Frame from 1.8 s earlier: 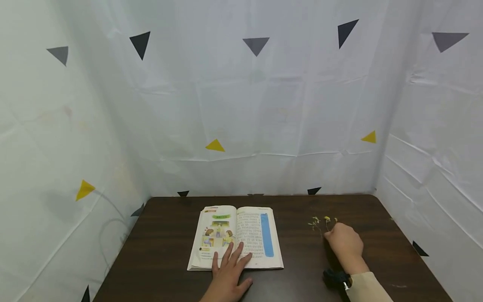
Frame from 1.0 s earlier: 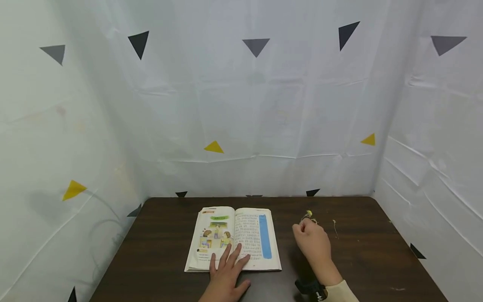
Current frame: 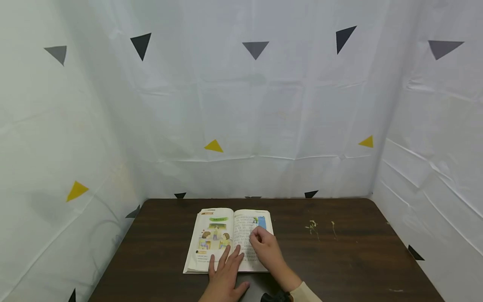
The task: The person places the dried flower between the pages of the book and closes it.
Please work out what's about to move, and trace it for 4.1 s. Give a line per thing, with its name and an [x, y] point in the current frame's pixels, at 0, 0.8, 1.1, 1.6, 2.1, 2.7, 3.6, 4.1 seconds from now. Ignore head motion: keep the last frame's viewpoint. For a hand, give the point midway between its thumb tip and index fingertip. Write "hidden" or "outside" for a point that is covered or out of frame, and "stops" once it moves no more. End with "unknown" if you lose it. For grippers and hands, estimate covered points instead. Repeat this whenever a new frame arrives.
dried flower with yellow bloom: [255, 221] [239, 230] [237, 232] stops
left hand: [249, 263] [240, 256] [243, 257] [243, 260] [247, 261] [248, 262] [248, 262] [244, 266]
right hand: [252, 234] [239, 239] [238, 240] [243, 242] [266, 246] [266, 248] [269, 250] [261, 225]

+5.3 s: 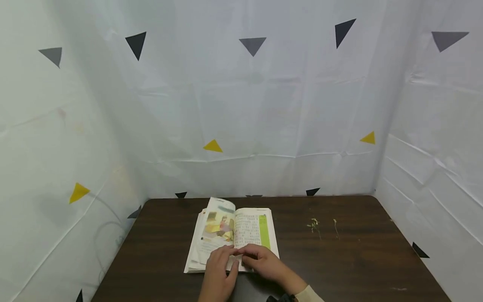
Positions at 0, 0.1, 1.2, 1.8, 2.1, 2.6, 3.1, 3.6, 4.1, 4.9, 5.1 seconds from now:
branched leafy dried flower sprig: [313, 225] [313, 225] [313, 225] [313, 225] [313, 225] [308, 228] [306, 231] [308, 231] [314, 222] [280, 229] [274, 227]
right hand: [240, 252] [240, 252] [262, 243] [310, 233] [317, 232] [316, 234] [319, 237] [319, 238] [318, 235] [284, 242] [274, 239]

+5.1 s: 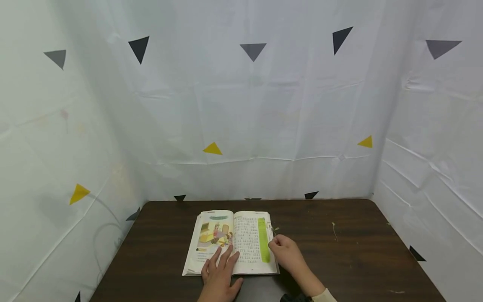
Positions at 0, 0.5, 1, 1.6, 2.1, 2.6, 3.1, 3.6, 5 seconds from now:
branched leafy dried flower sprig: [272, 230] [255, 229] [247, 229] [240, 235] stops
right hand: [273, 242] [253, 241] [245, 242] [239, 243] [239, 247] [268, 253] [270, 254] [269, 254] [268, 244]

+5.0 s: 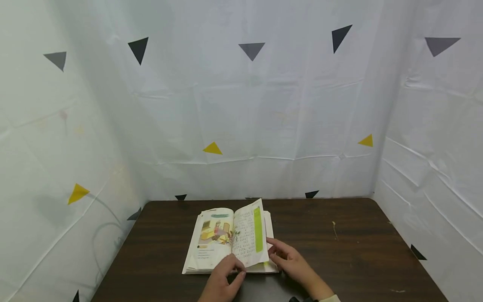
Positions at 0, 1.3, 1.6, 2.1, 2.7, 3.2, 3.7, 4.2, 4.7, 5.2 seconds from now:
thin dried flower with tiny bud: [334, 226] [334, 226] [334, 226] [334, 226] [334, 226] [334, 226] [334, 226] [334, 226] [328, 237] [330, 234]
left hand: [249, 265] [237, 246] [236, 250] [244, 261] unknown
right hand: [268, 243] [264, 247] [264, 249] [262, 251] [261, 263] [289, 255] [326, 235] [327, 237] [330, 243] [331, 241]

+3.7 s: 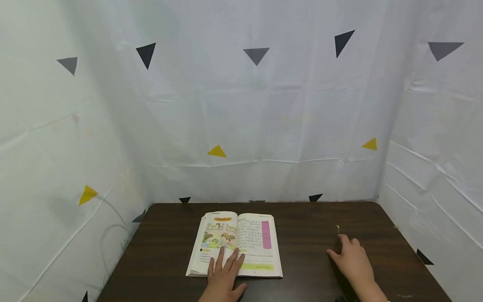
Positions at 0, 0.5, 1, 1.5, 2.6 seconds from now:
thin dried flower with tiny bud: [338, 229] [338, 229] [332, 240] [334, 237] [302, 232]
right hand: [331, 239] [331, 241] [334, 247] [335, 244] [310, 236]

